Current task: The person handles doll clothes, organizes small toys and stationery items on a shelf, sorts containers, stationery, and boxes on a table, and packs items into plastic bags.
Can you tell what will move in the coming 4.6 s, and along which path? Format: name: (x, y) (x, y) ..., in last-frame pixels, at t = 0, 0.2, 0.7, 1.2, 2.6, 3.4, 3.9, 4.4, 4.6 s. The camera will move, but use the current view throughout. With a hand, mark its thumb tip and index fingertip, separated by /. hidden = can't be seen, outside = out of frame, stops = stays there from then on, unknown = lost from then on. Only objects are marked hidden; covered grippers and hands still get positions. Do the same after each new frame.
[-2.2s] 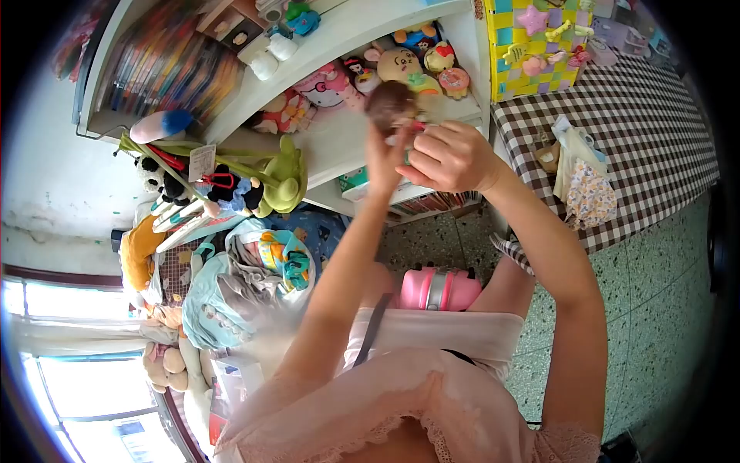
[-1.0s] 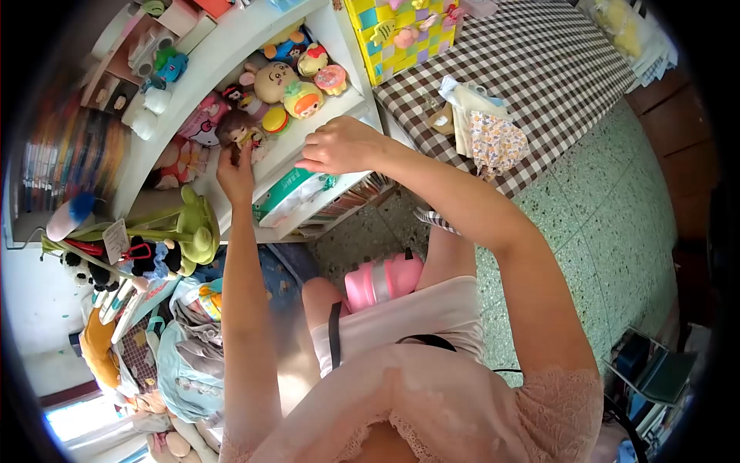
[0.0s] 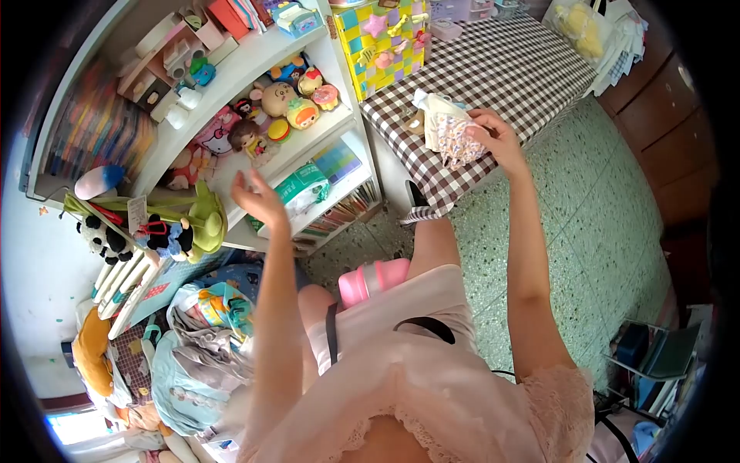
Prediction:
floral doll garment: (461, 138) (484, 110) (465, 100) (494, 87) (482, 92) stops
white cat-face cloth: (437, 124) (437, 124) (448, 126) (479, 92) (467, 107) stops
doll overalls outfit on hanger: (416, 120) (416, 120) (422, 109) (439, 118) (320, 187) (225, 151) (222, 138) (187, 95) (182, 90)
left hand: (254, 169)/(241, 172) (367, 148)/(354, 136) (437, 129)/(423, 123) (428, 124)/(413, 112) (292, 187)/(282, 168) (191, 145)/(192, 144) (182, 124)/(184, 124) (129, 88)/(135, 88) (109, 82)/(117, 80)
right hand: (469, 130)/(469, 126) (495, 104)/(492, 105) (475, 94)/(480, 86) (473, 99)/(487, 93) (326, 176)/(324, 165) (218, 148)/(224, 132) (202, 132)/(207, 116) (186, 112)/(193, 93) (194, 120)/(202, 110)

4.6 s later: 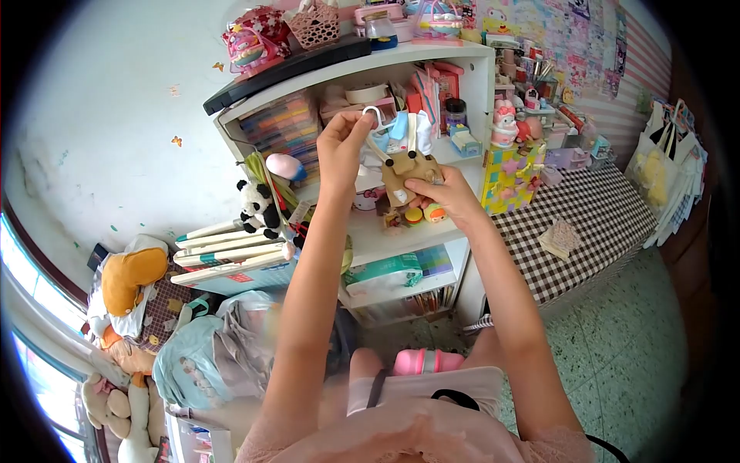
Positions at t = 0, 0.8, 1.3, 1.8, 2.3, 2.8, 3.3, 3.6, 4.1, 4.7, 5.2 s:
doll overalls outfit on hanger: (406, 159) (422, 150) (420, 158) (435, 187) (431, 187) (421, 205) (433, 241) (431, 245) (422, 241) (426, 248) (421, 247)
left hand: (368, 117)/(370, 120) (383, 109)/(386, 113) (381, 119)/(386, 119) (412, 142)/(418, 144) (414, 176)/(399, 165) (388, 181)/(391, 181) (414, 226)/(413, 214) (413, 226)/(413, 215) (406, 230)/(406, 221) (420, 241)/(410, 221) (411, 230)/(405, 216)
right hand: (408, 183)/(407, 178) (415, 195)/(409, 188) (423, 202)/(418, 195) (450, 161)/(443, 152) (445, 171)/(443, 163) (442, 199)/(439, 183) (451, 220)/(450, 211) (445, 224)/(443, 217) (438, 226)/(437, 215) (438, 226)/(438, 216) (430, 230)/(437, 226)

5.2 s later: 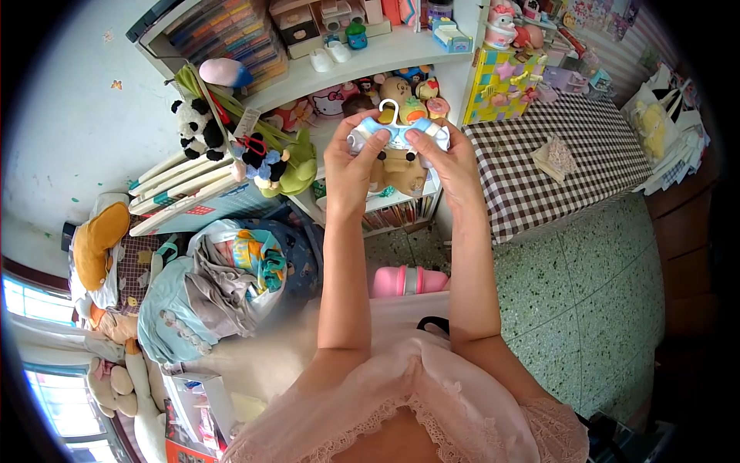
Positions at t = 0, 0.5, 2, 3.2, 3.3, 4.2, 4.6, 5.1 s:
doll overalls outfit on hanger: (399, 153) (395, 153) (398, 147) (367, 135) (358, 129) (308, 110) (297, 118) (304, 141)
left hand: (385, 131)/(377, 114) (382, 133)/(373, 118) (366, 129)/(371, 124) (359, 143)/(356, 136) (350, 135)/(346, 131) (300, 110)/(292, 105) (299, 133)/(287, 125) (298, 150)/(293, 153)
right hand: (411, 132)/(419, 127) (419, 131)/(422, 113) (413, 138)/(411, 128) (389, 136)/(388, 128) (398, 138)/(399, 127) (433, 127)/(435, 123) stops

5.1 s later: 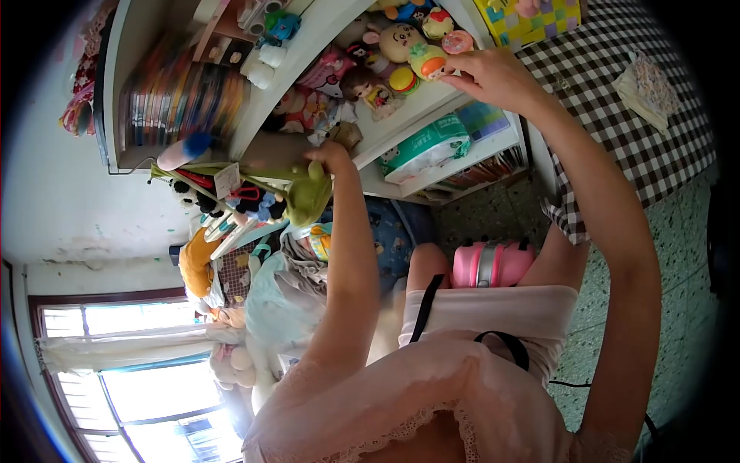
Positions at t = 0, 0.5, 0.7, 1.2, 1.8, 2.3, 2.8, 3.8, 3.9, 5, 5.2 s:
floral doll garment: (654, 86) (654, 86) (654, 86) (650, 74) (561, 106) (589, 92) (589, 99) stops
white cat-face cloth: (635, 98) (635, 98) (635, 98) (629, 89) (559, 140) (530, 144) (495, 134) (481, 152) (478, 154) (542, 136) (549, 140)
left hand: (334, 141)/(331, 145) (349, 139)/(330, 130) (352, 144)/(333, 132) (447, 165)/(433, 143) (551, 130)/(525, 116) (503, 149)/(505, 139) (471, 149)/(485, 139) (405, 154)/(417, 148) (396, 152)/(417, 142) (486, 124)/(505, 115) (489, 130)/(476, 115)
right hand: (447, 78)/(444, 68) (451, 82)/(456, 75) (452, 89)/(451, 80) (646, 53)/(662, 57) (562, 126)/(563, 114) (579, 123)/(584, 98) (484, 163)/(494, 132) (516, 134)/(498, 125) (517, 132)/(501, 125) (575, 122)/(567, 96) (576, 129)/(566, 99)

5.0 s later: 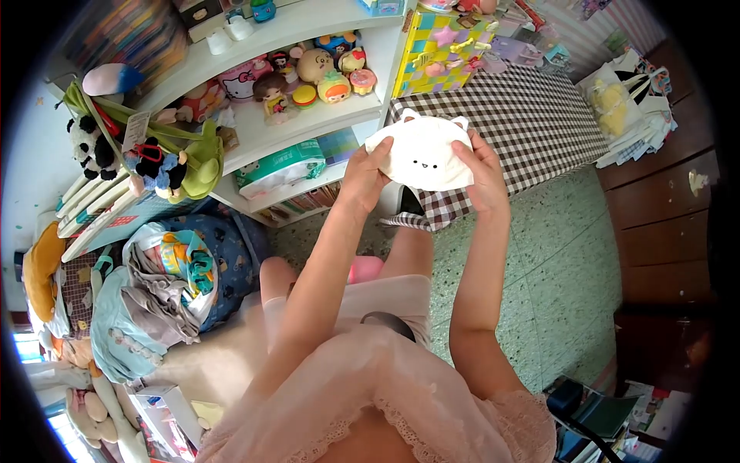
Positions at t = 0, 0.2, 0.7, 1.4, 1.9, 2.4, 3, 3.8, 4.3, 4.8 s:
brown-haired doll: (272, 96) (272, 96) (272, 96) (272, 96) (272, 96) (272, 96) (272, 96) (274, 94) (250, 99) (253, 95)
floral doll garment: (453, 136) (453, 136) (453, 136) (453, 130) (275, 135) (203, 135) (234, 118) hidden hidden hidden
white cat-face cloth: (423, 152) (433, 152) (419, 154) (425, 139) (274, 122) (221, 116) (228, 118) (231, 112) stops
left hand: (390, 137)/(397, 135) (390, 142)/(378, 131) (404, 147)/(408, 139) (400, 156)/(388, 155) (291, 138)/(292, 132) (213, 130)/(195, 132) (222, 133)/(218, 129) (296, 115)/(261, 101) (269, 116)/(242, 114) (269, 117)/(238, 110)
right hand: (456, 142)/(451, 128) (455, 146)/(449, 130) (427, 160)/(432, 139) (437, 138)/(443, 130) (314, 126)/(319, 107) (333, 127)/(333, 110) (335, 131)/(335, 116) (340, 128)/(344, 121) (342, 122)/(345, 116) (357, 102)/(358, 97)

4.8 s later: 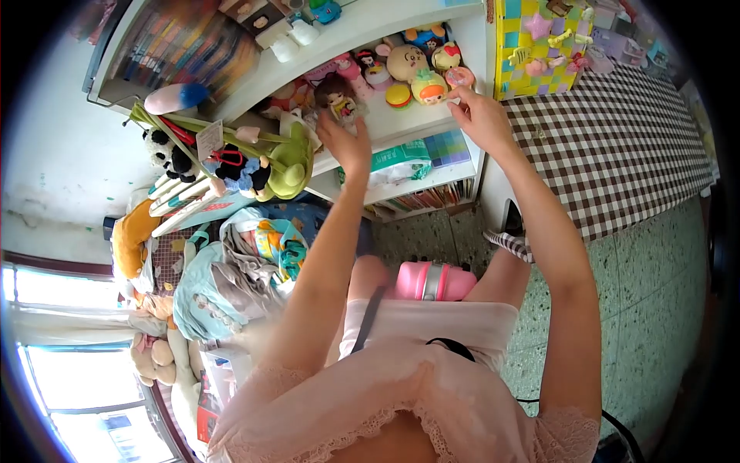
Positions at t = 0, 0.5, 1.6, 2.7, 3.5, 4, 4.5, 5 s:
yellow round burger toy: (398, 95) (383, 96) (375, 97) (375, 97) (392, 96) (398, 91) stops
pair of white doll shoes: (294, 41) (294, 41) (295, 35) (361, 123) (356, 126) (356, 126) (356, 126) (363, 126)
left hand: (360, 119)/(327, 111) (391, 109)/(381, 90) (296, 33)/(282, 19) (363, 136)/(361, 129) (390, 102)/(383, 87) (336, 96)/(303, 90) (339, 99)/(311, 85) (361, 133)/(350, 117)
right hand: (451, 105)/(453, 99) (449, 111)/(452, 107) (447, 118)/(449, 114) (445, 118)/(450, 117) (442, 121)/(446, 118) stops

